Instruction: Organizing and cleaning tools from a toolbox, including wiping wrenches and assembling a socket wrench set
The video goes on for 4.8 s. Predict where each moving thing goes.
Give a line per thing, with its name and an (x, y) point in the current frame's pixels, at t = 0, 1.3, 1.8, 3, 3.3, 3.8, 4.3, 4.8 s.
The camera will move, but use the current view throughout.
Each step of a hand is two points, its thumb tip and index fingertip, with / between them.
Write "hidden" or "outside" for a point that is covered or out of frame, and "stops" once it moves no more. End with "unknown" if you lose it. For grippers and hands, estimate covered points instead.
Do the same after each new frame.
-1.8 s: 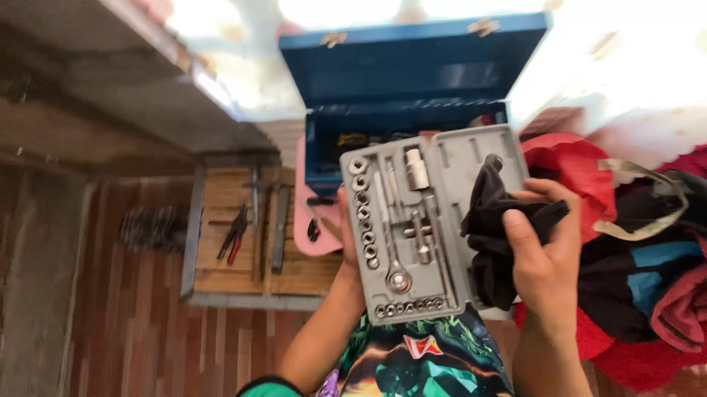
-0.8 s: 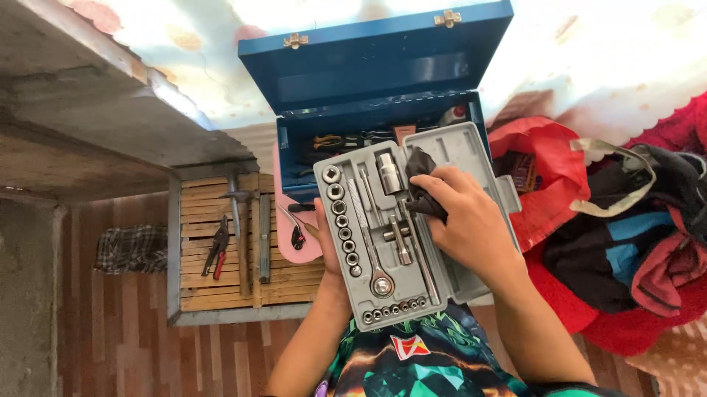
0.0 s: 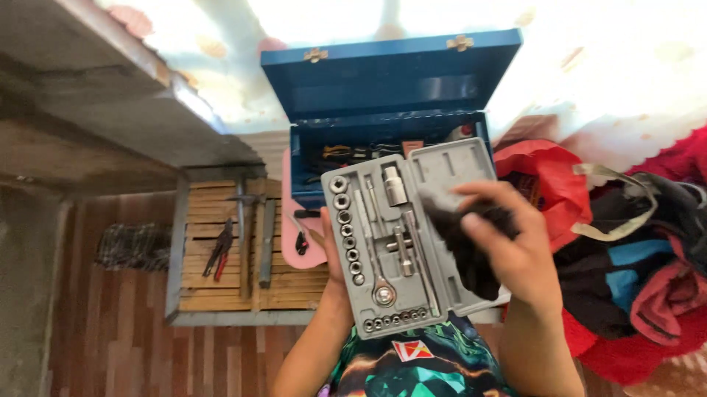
gray plastic socket set case: (418, 237) (430, 255) (425, 248) (414, 233) (413, 236) (419, 252) (422, 258) (416, 254)
black cleaning cloth: (471, 237) (391, 185) (431, 258) (438, 254) (447, 250) (398, 265) (471, 275) (405, 236)
short chrome socket extension bar: (403, 253) (411, 267) (406, 266) (400, 249) (401, 251) hidden hidden hidden
left hand: (324, 208)/(381, 193) (335, 212)/(389, 199) (328, 213)/(386, 199) (323, 210)/(368, 195) (324, 214)/(371, 198) (326, 216)/(377, 202) (326, 222)/(371, 209) (319, 216)/(375, 201)
right hand: (461, 234)/(451, 208) (402, 213)/(386, 179) (430, 252)/(418, 213) (448, 271)/(437, 250) (429, 261)/(434, 237) (404, 277)/(393, 239) (383, 264)/(387, 226) (390, 250)/(388, 211)

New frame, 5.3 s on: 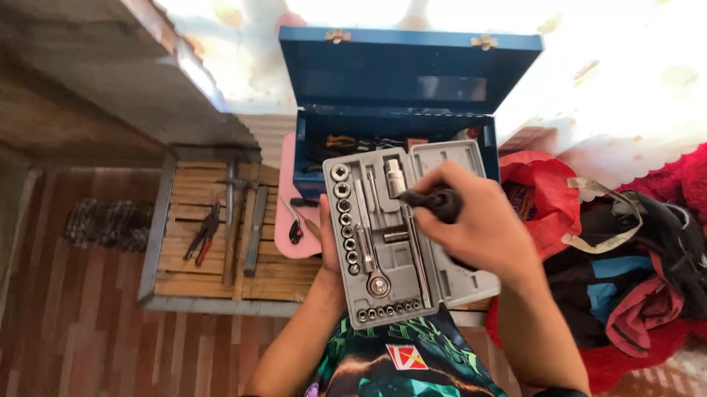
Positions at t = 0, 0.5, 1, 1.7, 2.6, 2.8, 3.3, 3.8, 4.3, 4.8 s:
gray plastic socket set case: (413, 234) (419, 236) (422, 242) (425, 238) (435, 247) (430, 237) (423, 238) (419, 237) (415, 232) (411, 233)
black cleaning cloth: (440, 205) (394, 235) (475, 249) (421, 236) (453, 247) (435, 233) (383, 248) (400, 251) (428, 240) (440, 215)
short chrome socket extension bar: (363, 249) (367, 249) (370, 247) (367, 247) (377, 253) (378, 244) (390, 248) (402, 253) (415, 258) (397, 242)
left hand: (322, 195)/(382, 182) (327, 192)/(383, 183) (334, 194)/(382, 188) (328, 193)/(383, 183) (338, 196)/(402, 184) (338, 191)/(403, 184) (330, 195)/(385, 189) (327, 197)/(383, 193) (325, 194)/(385, 184) (321, 195)/(382, 183)
right hand: (414, 213)/(423, 192) (405, 244)/(392, 219) (408, 246)/(401, 236) (411, 245)/(411, 226) (488, 206)/(463, 188) (437, 214)/(449, 180) (373, 268)/(370, 225) (382, 254)/(390, 237) (419, 235)/(418, 229) (416, 209)/(428, 195)

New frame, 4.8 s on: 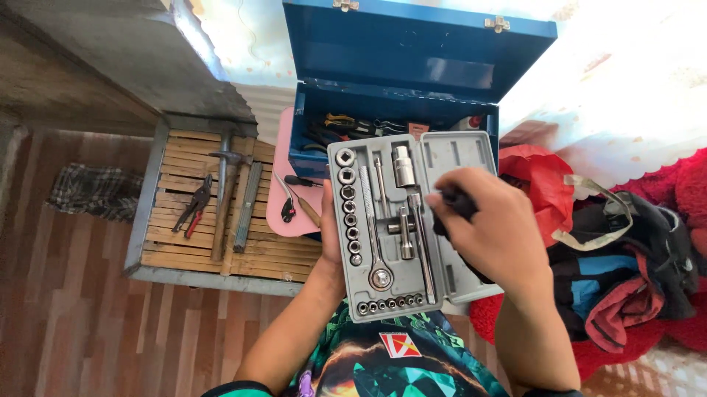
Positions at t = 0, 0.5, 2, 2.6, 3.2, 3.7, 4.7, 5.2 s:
gray plastic socket set case: (420, 225) (427, 229) (433, 223) (437, 232) (446, 249) (434, 229) (427, 223) (415, 203)
black cleaning cloth: (455, 207) (396, 208) (518, 207) (461, 169) (444, 126) (454, 208) (488, 266) (479, 266)
short chrome socket extension bar: (404, 234) hidden (415, 235) (418, 242) (426, 257) (415, 244) (406, 236) (399, 218)
left hand: (327, 178)/(392, 170) (330, 182)/(385, 175) (338, 180)/(389, 171) (344, 184)/(394, 175) (355, 188)/(409, 179) (340, 180)/(395, 174) (329, 180)/(390, 170) (314, 178)/(360, 159)
right hand: (430, 200)/(444, 185) (410, 237)/(388, 206) (521, 195)/(537, 161) (462, 179)/(445, 155) (461, 138)/(449, 120) (456, 215)/(448, 194) (507, 237)/(500, 209) (476, 258)/(474, 232)

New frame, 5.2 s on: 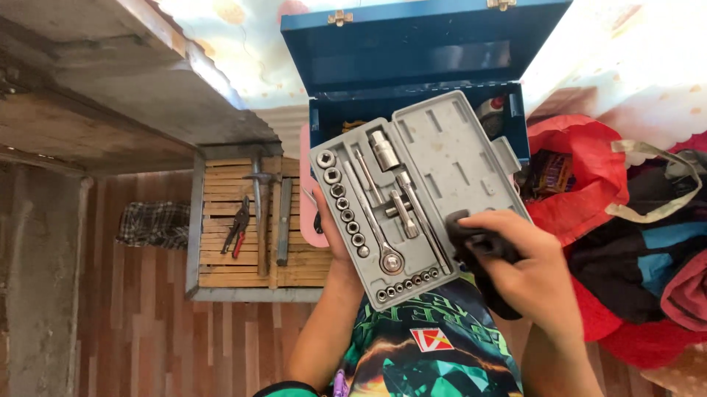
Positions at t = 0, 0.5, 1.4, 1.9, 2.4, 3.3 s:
gray plastic socket set case: (418, 198) (426, 209) (384, 201) (389, 211) (392, 192) (408, 151)
black cleaning cloth: (482, 254) (464, 233) (471, 258) (470, 283) (477, 261) (504, 192)
left hand: (317, 187)/(360, 163) (332, 188)/(379, 171) (330, 187)/(368, 162) (336, 209)/(370, 197) (357, 212)/(375, 192) (375, 153)/(378, 141)
right hand: (478, 246)/(472, 220) (460, 223)/(451, 200) (436, 269)/(435, 242) (434, 258)/(422, 243) (442, 241)/(423, 220) (468, 184)/(456, 175)

